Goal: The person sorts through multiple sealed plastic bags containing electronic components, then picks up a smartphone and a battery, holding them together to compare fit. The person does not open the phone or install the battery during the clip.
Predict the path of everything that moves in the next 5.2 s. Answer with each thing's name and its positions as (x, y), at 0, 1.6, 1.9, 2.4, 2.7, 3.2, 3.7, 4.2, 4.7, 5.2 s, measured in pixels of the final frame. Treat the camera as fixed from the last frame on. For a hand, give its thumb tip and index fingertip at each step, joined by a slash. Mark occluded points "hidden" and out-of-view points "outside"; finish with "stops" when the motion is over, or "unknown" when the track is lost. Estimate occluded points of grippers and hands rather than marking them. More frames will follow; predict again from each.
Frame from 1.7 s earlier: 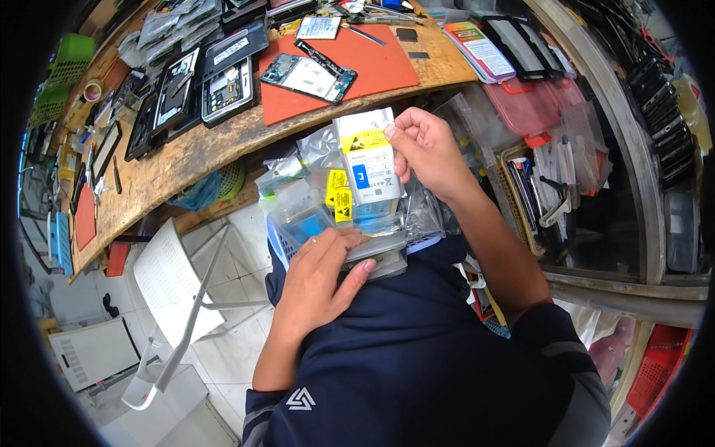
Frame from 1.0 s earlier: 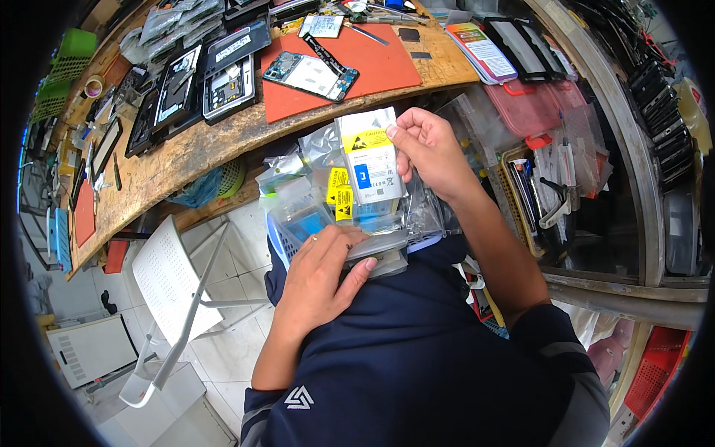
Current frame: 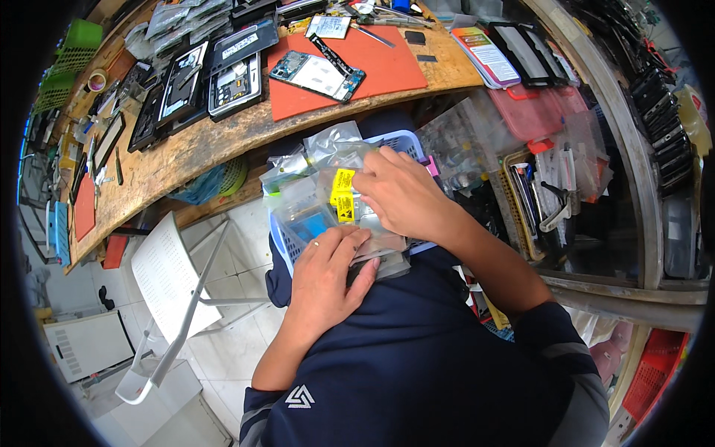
clear bag with yellow sticker: (360, 206) (362, 176) (358, 240) hidden hidden hidden hidden hidden hidden hidden
gray bag with yellow and orange stickers: hidden hidden hidden hidden hidden hidden hidden (380, 142) (355, 173) (360, 181)
left hand: (373, 263)/(366, 236) (376, 273)/(367, 235) (369, 257)/(346, 224) (371, 260)/(359, 232) (370, 254)/(347, 217) (375, 256)/(361, 224) (378, 260)/(366, 221) (383, 261)/(369, 218) (339, 188)/(340, 183) (333, 181)/(333, 175)
right hand: (368, 202)/(363, 185) (379, 163)/(380, 155) (391, 218)/(386, 215) (361, 184)/(360, 165) (383, 221)/(373, 208) (369, 175)/(367, 147) (389, 202)/(388, 198) (398, 148)/(409, 144) (376, 136)/(366, 103) (388, 173)/(367, 165)

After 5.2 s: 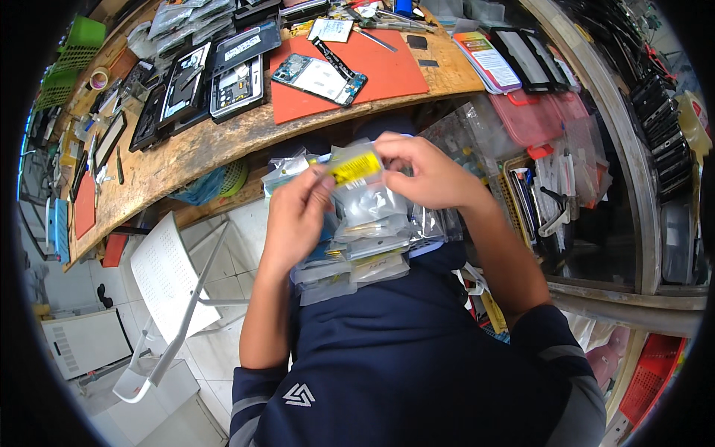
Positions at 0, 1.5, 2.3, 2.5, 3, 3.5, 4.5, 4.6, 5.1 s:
gray bag with yellow and orange stickers: (361, 184) (389, 219) hidden hidden hidden hidden hidden hidden hidden
stack of bagged batteries: hidden (392, 138) (295, 153) (295, 179) (303, 180) (299, 189) (304, 201) (304, 199) (319, 198)
bagged gray battery with yellow caution label: hidden hidden hidden (325, 152) (379, 151) (324, 175) (334, 190) (334, 188) (383, 158)
left hand: (334, 185)/(333, 178) (382, 263)/(375, 222) (342, 203)/(336, 144) (318, 219)/(359, 167) (333, 222)/(348, 175) (315, 218)/(335, 176) (316, 230)/(334, 189) (317, 229)/(334, 189) (316, 229)/(341, 184)
right hand: (388, 177)/(368, 169) (404, 169)/(407, 132) (326, 154)/(336, 133) (349, 159)/(356, 138) (406, 167)/(406, 166) (384, 169)/(384, 157) (351, 248)/(368, 184) (351, 246)/(367, 182) (399, 197)/(389, 137)

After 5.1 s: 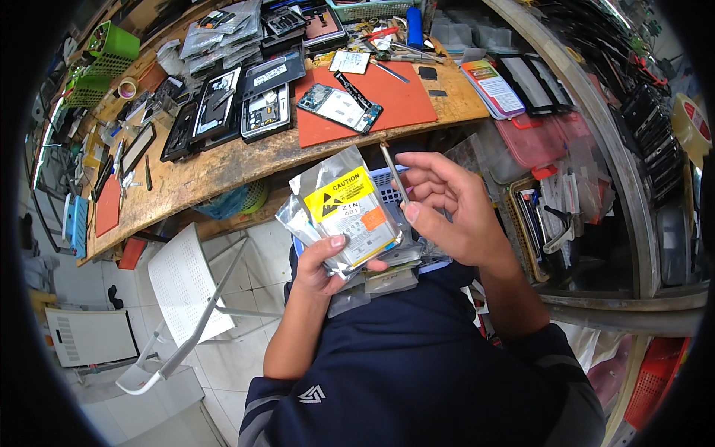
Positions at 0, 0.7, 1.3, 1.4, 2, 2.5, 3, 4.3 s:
stack of bagged batteries: (338, 215) (335, 214) (324, 207) (320, 207) (340, 216) (336, 215) (344, 211) (353, 209)
bagged gray battery with yellow caution label: (394, 179) (395, 171) (363, 217) (356, 221) (394, 189) (388, 197) (399, 188) (424, 174)
left hand: (335, 241)/(358, 203) (340, 228)/(366, 199) (321, 224)/(343, 192) (306, 237)/(338, 194) (348, 233)/(359, 195) (358, 229)/(358, 199) stops
right hand: (407, 212)/(400, 161) (413, 171)/(402, 163) (382, 227)/(391, 200) (375, 230)/(373, 200) (398, 196)/(394, 179) (396, 198)/(385, 184) (409, 184)/(393, 174) (422, 180)/(404, 166)

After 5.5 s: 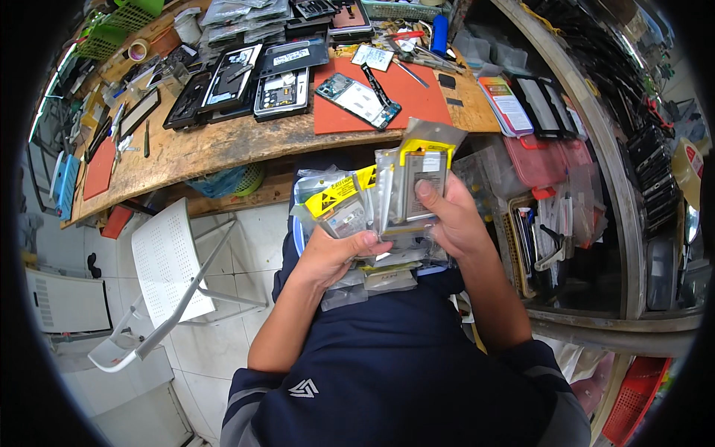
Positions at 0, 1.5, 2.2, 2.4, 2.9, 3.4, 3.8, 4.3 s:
bagged battery with caution label and white tag: (341, 210) (332, 198) (395, 178) (382, 170) stops
bagged blue battery with black brand label: hidden hidden (331, 232) (331, 232) (333, 233) (318, 243) (317, 217) (337, 249)
left hand: (372, 229)/(367, 192) (346, 227)/(341, 188) (289, 199)/(281, 175) (308, 221)/(305, 209) (318, 286)/(327, 278) (333, 267)/(316, 239) (289, 215)/(304, 211) (319, 261)/(328, 251)
right hand: (421, 182)/(408, 162) (360, 176)/(357, 155) (416, 166)/(417, 156) (422, 173)/(427, 158) (355, 214)/(350, 202) (334, 280)/(333, 270) (352, 207)/(343, 186) (358, 195)/(363, 190)

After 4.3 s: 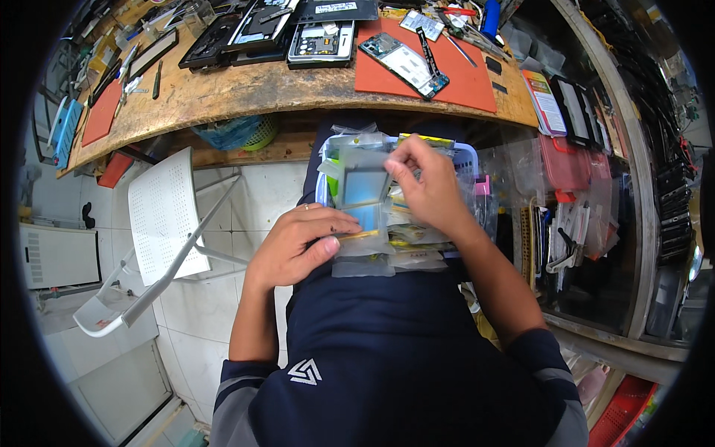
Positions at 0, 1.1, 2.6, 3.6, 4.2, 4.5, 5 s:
bagged battery with green sticker: (361, 182) (365, 156) (357, 219) stops
battery with orange edges: hidden hidden (359, 185) (370, 163) (368, 169) (367, 173) (353, 201)
left hand: (340, 235)/(349, 225) (364, 184)/(358, 183) (330, 173)/(325, 164) (338, 146)/(340, 134) (327, 156)/(324, 143) (325, 158)/(321, 153) (322, 173)/(317, 168)
right hand: (390, 168)/(397, 163) (365, 207)/(377, 157) (381, 217)/(377, 204) (377, 172)/(369, 156) (378, 174)/(368, 152) (377, 179)/(365, 160) (385, 170)/(384, 155)

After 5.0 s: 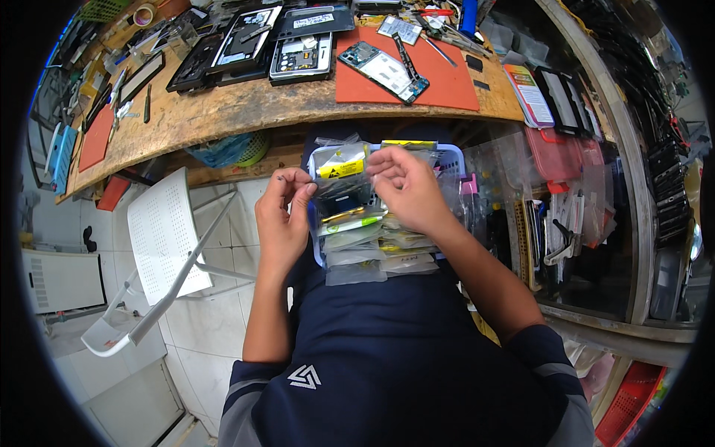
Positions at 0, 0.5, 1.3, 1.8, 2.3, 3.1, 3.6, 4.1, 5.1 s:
bagged dark battery with yellow sticker: (341, 175) (333, 165) (346, 193) hidden hidden hidden hidden hidden hidden
left hand: (312, 185)/(307, 179) (300, 137)/(297, 139) (322, 177)/(318, 160) (321, 186)/(319, 179) (314, 164)/(320, 170) (317, 164)/(323, 175) (317, 164)/(323, 175) (317, 164)/(323, 175) (314, 162)/(319, 163)
right hand: (373, 177)/(371, 162) (357, 211)/(365, 214) (375, 202)/(366, 194) (359, 217)/(355, 209) (363, 200)/(373, 200) stops

